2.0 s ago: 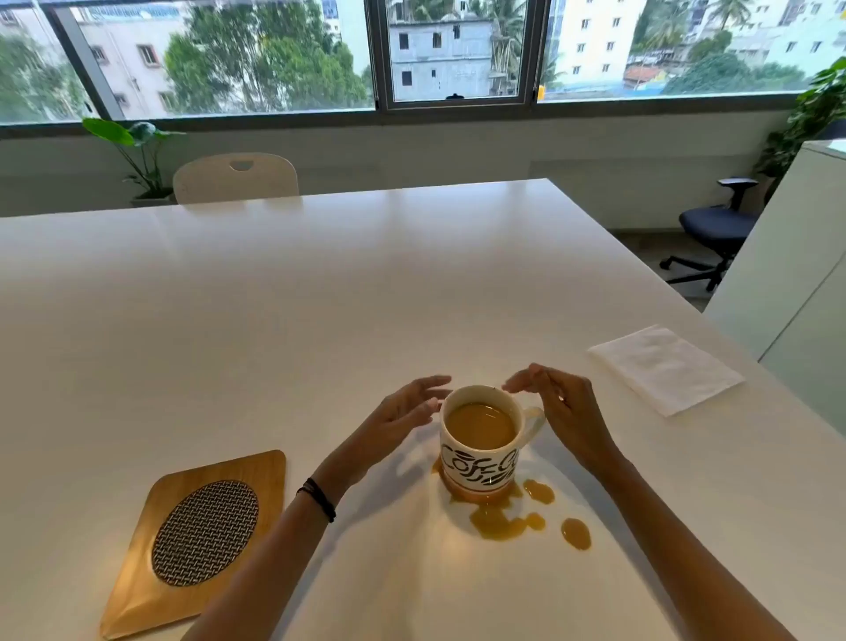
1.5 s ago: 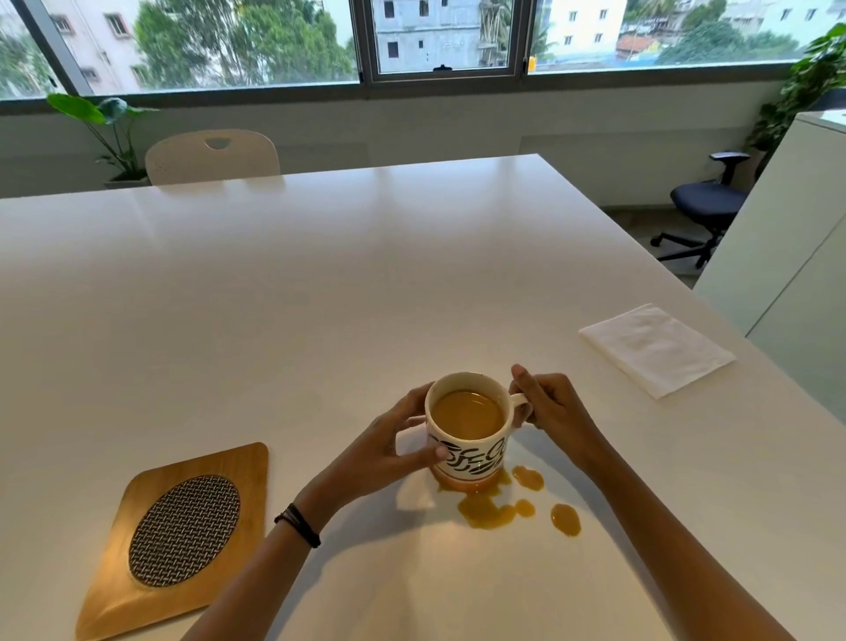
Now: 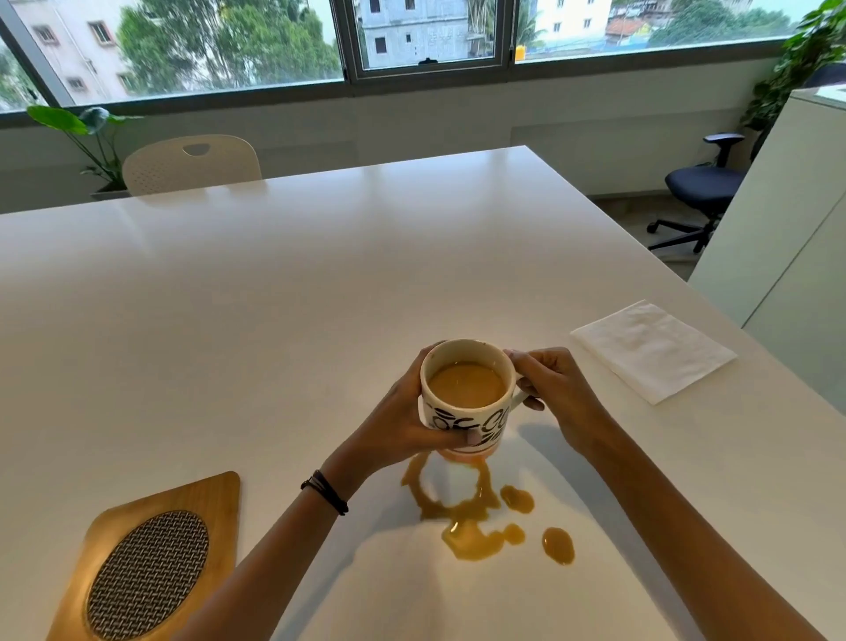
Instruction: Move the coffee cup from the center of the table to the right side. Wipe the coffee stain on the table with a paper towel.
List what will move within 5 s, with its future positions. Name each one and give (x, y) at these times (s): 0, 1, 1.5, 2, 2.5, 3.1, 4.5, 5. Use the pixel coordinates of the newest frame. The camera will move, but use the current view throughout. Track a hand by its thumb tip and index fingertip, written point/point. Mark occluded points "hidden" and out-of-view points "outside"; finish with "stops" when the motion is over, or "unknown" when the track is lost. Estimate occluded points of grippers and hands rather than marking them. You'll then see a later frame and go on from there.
white and orange coffee mug: (467, 400) (527, 303) stops
white paper towel: (652, 350) (652, 350) (652, 350) (652, 350) (652, 350) (665, 356) (488, 358) (479, 342)
left hand: (480, 428)/(465, 347) (529, 322)/(522, 266) (525, 325)/(518, 273) (524, 324)/(515, 274) (448, 332)/(448, 312) (401, 375)/(400, 355) (450, 371)/(443, 331) (489, 389)/(476, 343)
right hand: (504, 348)/(501, 389) (561, 264)/(559, 287) (556, 271)/(554, 292) (554, 270)/(554, 293) (601, 313)/(603, 313) (622, 367)/(616, 345) (501, 356)/(503, 321) (491, 358)/(478, 333)

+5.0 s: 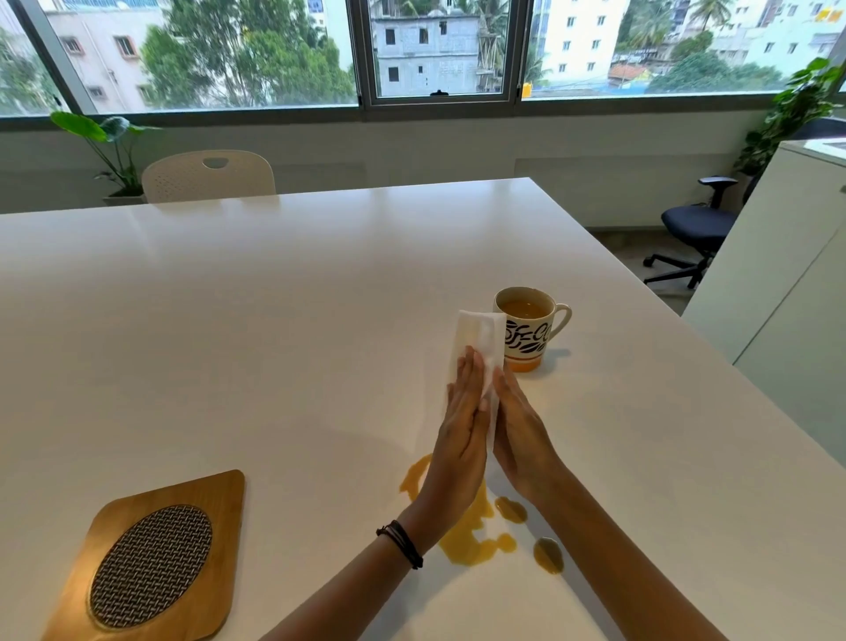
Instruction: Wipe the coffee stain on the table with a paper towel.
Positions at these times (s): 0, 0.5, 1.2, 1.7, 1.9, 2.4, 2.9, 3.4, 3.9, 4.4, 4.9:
white paper towel: (481, 357) (507, 349) (453, 445) (447, 455) (446, 456) (445, 455) (446, 463) (446, 468) (448, 469) (457, 486) (460, 489)
left hand: (488, 401)/(479, 357) (429, 363)/(446, 348) (393, 402)/(400, 379) (391, 402)/(399, 379) (390, 402)/(399, 379) (390, 402)/(399, 379) (390, 402)/(399, 380) stops
right hand: (492, 372)/(480, 348) (512, 364)/(514, 325) (439, 472)/(410, 449) (435, 488)/(406, 465) (435, 487)/(407, 464) (435, 486)/(405, 463) (443, 494)/(411, 484) (447, 499)/(416, 493) (449, 500)/(418, 495) (458, 521)/(424, 516) (462, 520)/(426, 514)

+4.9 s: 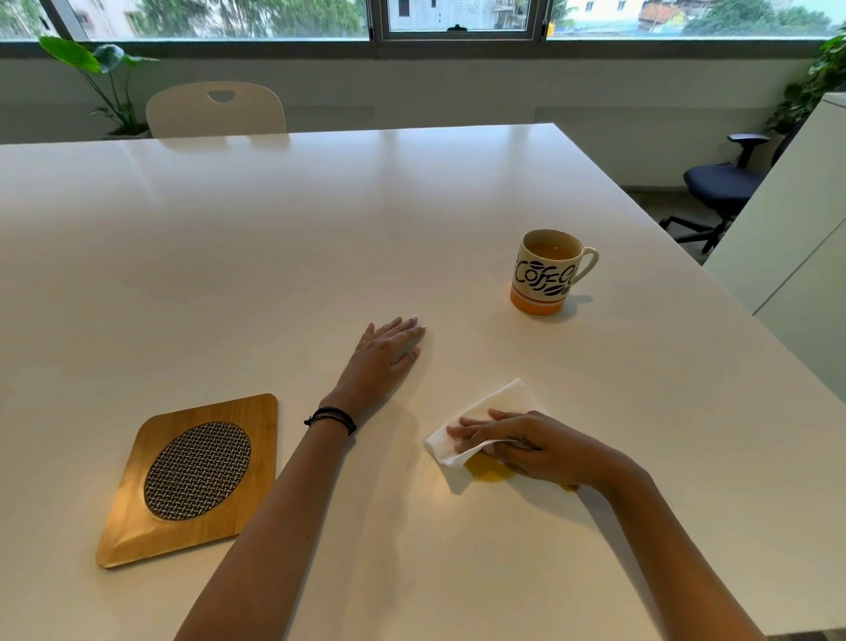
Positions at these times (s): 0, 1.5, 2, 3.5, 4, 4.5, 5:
white paper towel: (480, 420) (502, 447) (565, 404) (535, 432) (491, 458) (464, 484) (420, 548)
right hand: (485, 444)/(452, 437) (507, 468)/(472, 457) (590, 380)/(558, 377) (534, 445)/(518, 414) (470, 467)/(456, 433) (441, 498)/(424, 461) (440, 523)/(432, 573)

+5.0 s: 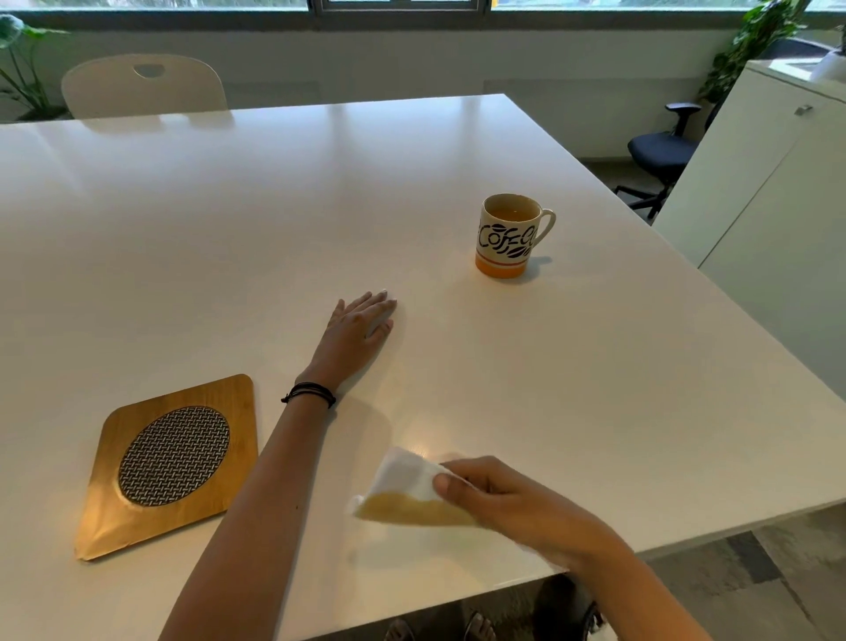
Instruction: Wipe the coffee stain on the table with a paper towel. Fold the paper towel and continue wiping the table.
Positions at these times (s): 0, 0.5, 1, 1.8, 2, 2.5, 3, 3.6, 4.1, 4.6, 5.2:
white paper towel: (412, 493) (504, 397) (538, 386) (496, 347) (490, 346) (496, 323) (504, 307) (558, 284) (563, 286) (565, 279) (565, 252)
left hand: (386, 318)/(394, 297) (387, 319)/(393, 297) (416, 313)/(427, 295) (474, 314)/(482, 281) (468, 305)/(479, 293) (454, 291)/(471, 292) (472, 267)/(487, 274) (509, 245)/(483, 201) (518, 257)/(503, 212) (519, 256)/(499, 210) (524, 253)/(501, 207)
right hand: (429, 469)/(425, 513) (509, 387)/(496, 357) (546, 371)/(534, 349) (503, 336)/(478, 333) (503, 338)/(476, 337) (529, 296)/(504, 289) (510, 289)/(498, 276) (557, 281)/(560, 271) (561, 284)/(565, 275) (566, 274)/(571, 268) (567, 248)/(583, 238)

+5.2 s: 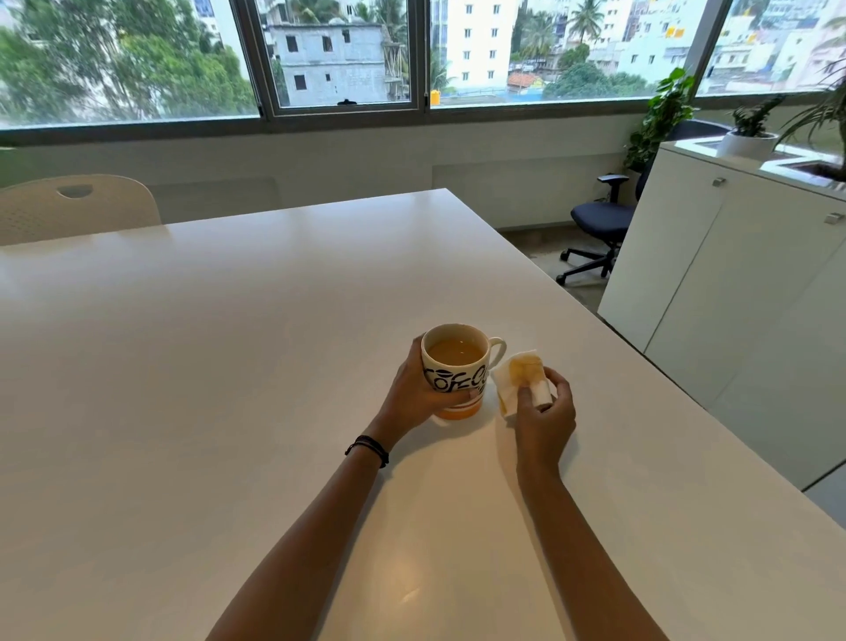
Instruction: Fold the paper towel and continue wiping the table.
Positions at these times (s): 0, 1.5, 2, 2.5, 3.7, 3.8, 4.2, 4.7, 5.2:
white and orange coffee mug: (456, 371) (446, 336) (448, 336) (445, 332) (428, 327) (426, 327) (423, 328) (425, 333) (430, 345)
white paper towel: (522, 383) (481, 385) (481, 377) hidden (527, 366) (508, 362) (450, 396) (443, 409) (462, 418)
left hand: (476, 393)/(444, 336) (467, 352)/(426, 301) (468, 351)/(429, 301) (461, 348)/(424, 297) (450, 345)/(410, 292) (450, 345)/(408, 293) (445, 344)/(402, 293) (444, 349)/(405, 299) (449, 363)/(410, 313)
right hand: (524, 380)/(540, 366) (479, 386)/(483, 374) (469, 369)/(466, 362) (445, 370)/(446, 362) (532, 372)/(521, 363) (509, 371)/(500, 358) (449, 392)/(437, 383) (457, 424)/(429, 414) (475, 426)/(451, 420)

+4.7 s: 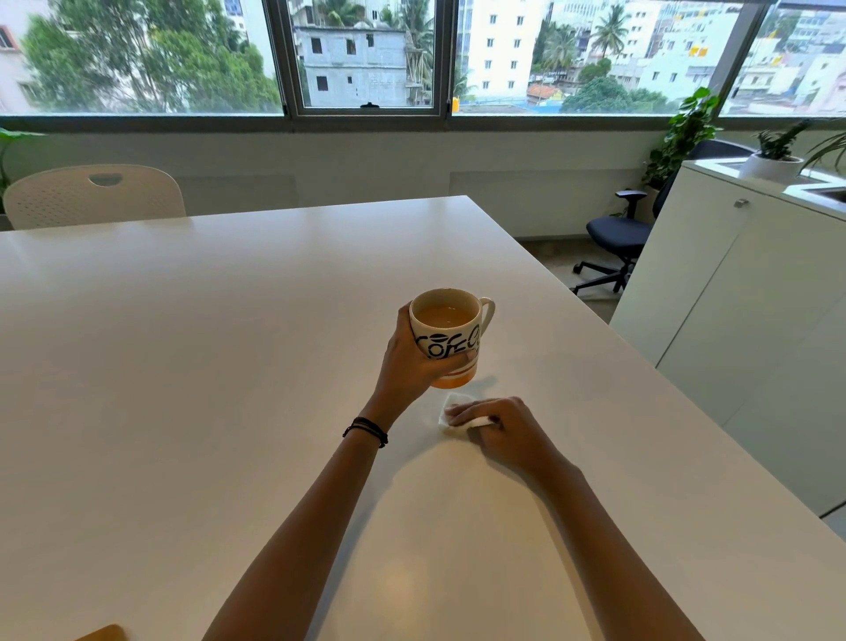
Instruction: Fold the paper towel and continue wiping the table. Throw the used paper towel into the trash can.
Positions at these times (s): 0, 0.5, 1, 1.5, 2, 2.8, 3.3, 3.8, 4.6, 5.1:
white and orange coffee mug: (447, 338) (451, 351) (460, 363) (465, 376) stops
white paper towel: (461, 415) (480, 425) (506, 423) (537, 419) (515, 418) (449, 434) (497, 461) (821, 600) outside outside
left hand: (466, 355)/(430, 303) (470, 369)/(433, 318) (481, 384)/(444, 330) (487, 398)/(449, 341) (458, 398)/(437, 348) (418, 430)/(419, 417) (498, 466)/(501, 442) (676, 572)/(679, 565) (786, 593)/(785, 547) (787, 597)/(779, 548)
right hand: (474, 431)/(447, 419) (493, 434)/(470, 427) (517, 428)/(507, 429) (547, 428)/(528, 415) (525, 408)/(510, 396) (460, 417)/(472, 403) (500, 444)/(494, 431) (839, 577)/(800, 565) outside outside

